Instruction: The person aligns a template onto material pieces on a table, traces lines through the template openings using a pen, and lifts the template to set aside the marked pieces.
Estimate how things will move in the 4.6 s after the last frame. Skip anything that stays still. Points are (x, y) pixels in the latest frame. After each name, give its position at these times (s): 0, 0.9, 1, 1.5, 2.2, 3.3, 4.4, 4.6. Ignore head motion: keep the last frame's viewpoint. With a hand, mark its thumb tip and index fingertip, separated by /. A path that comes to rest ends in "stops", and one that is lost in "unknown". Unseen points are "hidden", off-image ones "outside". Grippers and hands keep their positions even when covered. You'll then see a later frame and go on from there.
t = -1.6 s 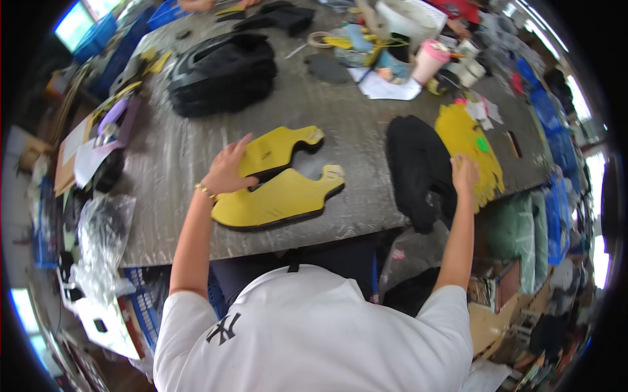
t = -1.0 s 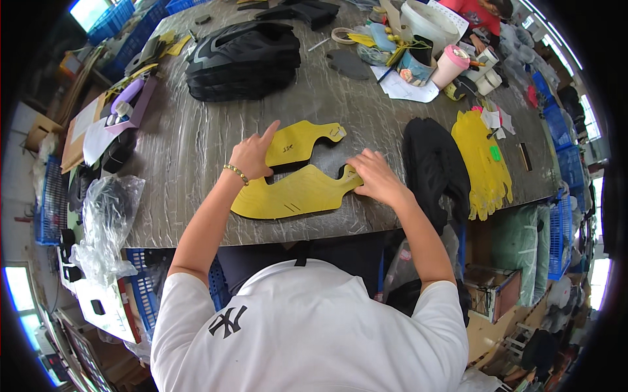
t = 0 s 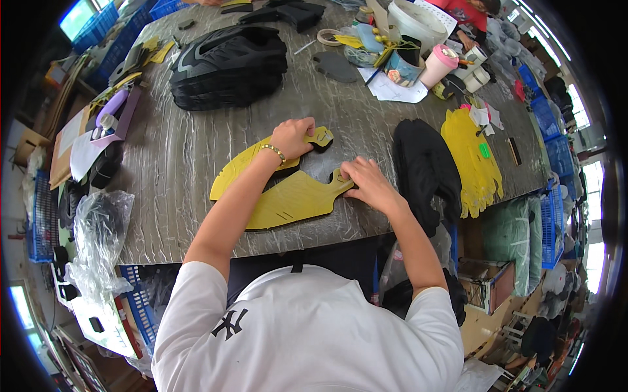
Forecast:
yellow shoe-upper template: (283, 197) (285, 197) (284, 198) (285, 198) (286, 198) (265, 201) stops
silver marking pen: (346, 188) (345, 129) (341, 129) (338, 133) (347, 125) (388, 165) (374, 177) (362, 177)
right hand: (346, 197)/(347, 179) (342, 115)/(341, 129) (332, 120)/(333, 128) (328, 131)/(331, 134) (338, 122)/(340, 126) (379, 162)/(378, 166) (370, 170)/(365, 174) (351, 177)/(350, 176)

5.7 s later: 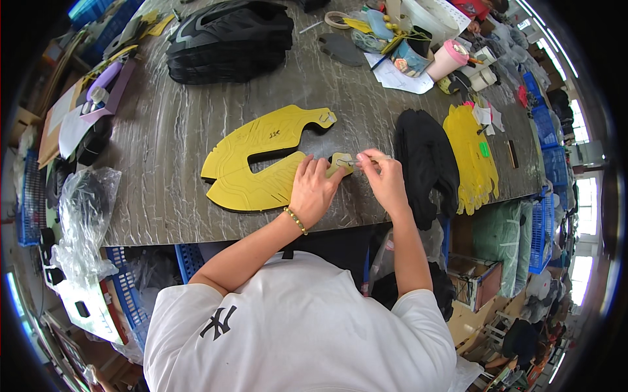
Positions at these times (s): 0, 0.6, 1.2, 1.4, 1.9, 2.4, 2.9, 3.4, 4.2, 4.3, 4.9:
yellow shoe-upper template: (265, 184) (264, 183) (275, 179) (270, 180) (173, 249) (270, 188) (275, 176) (275, 176) (276, 179) stops
silver marking pen: (367, 161) (375, 157) (329, 137) (313, 131) (278, 118) (302, 135) (328, 154) (354, 174) (377, 121) (375, 117) (339, 115)
black shoe-upper piece: hidden hidden hidden hidden (281, 177) (415, 144) (425, 162) stops
left hand: (336, 181)/(343, 170) (337, 180)/(340, 163) (278, 147)/(258, 117) (265, 131)/(252, 114) (99, 204)/(99, 194) (233, 114)/(241, 102) (286, 126)/(289, 104) (309, 122)/(307, 117) stops
right hand: (360, 158)/(359, 158) (369, 154)/(369, 155) (385, 132)/(376, 134) (375, 100)/(368, 100) (280, 137)/(269, 115) (463, 151)/(462, 144) (455, 159)/(455, 159) (349, 184)/(352, 168) (372, 115)/(367, 122) (369, 111)/(362, 118) (328, 113)/(331, 115)

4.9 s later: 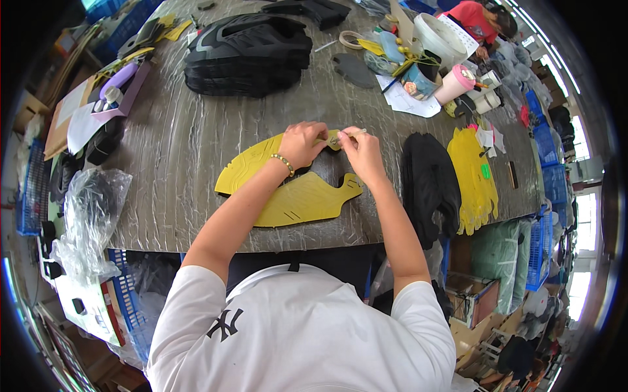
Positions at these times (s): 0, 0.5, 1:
silver marking pen: (350, 136) (359, 133) (360, 128)
right hand: (340, 134)/(342, 136) (349, 133)/(349, 134) (350, 127)/(351, 130)

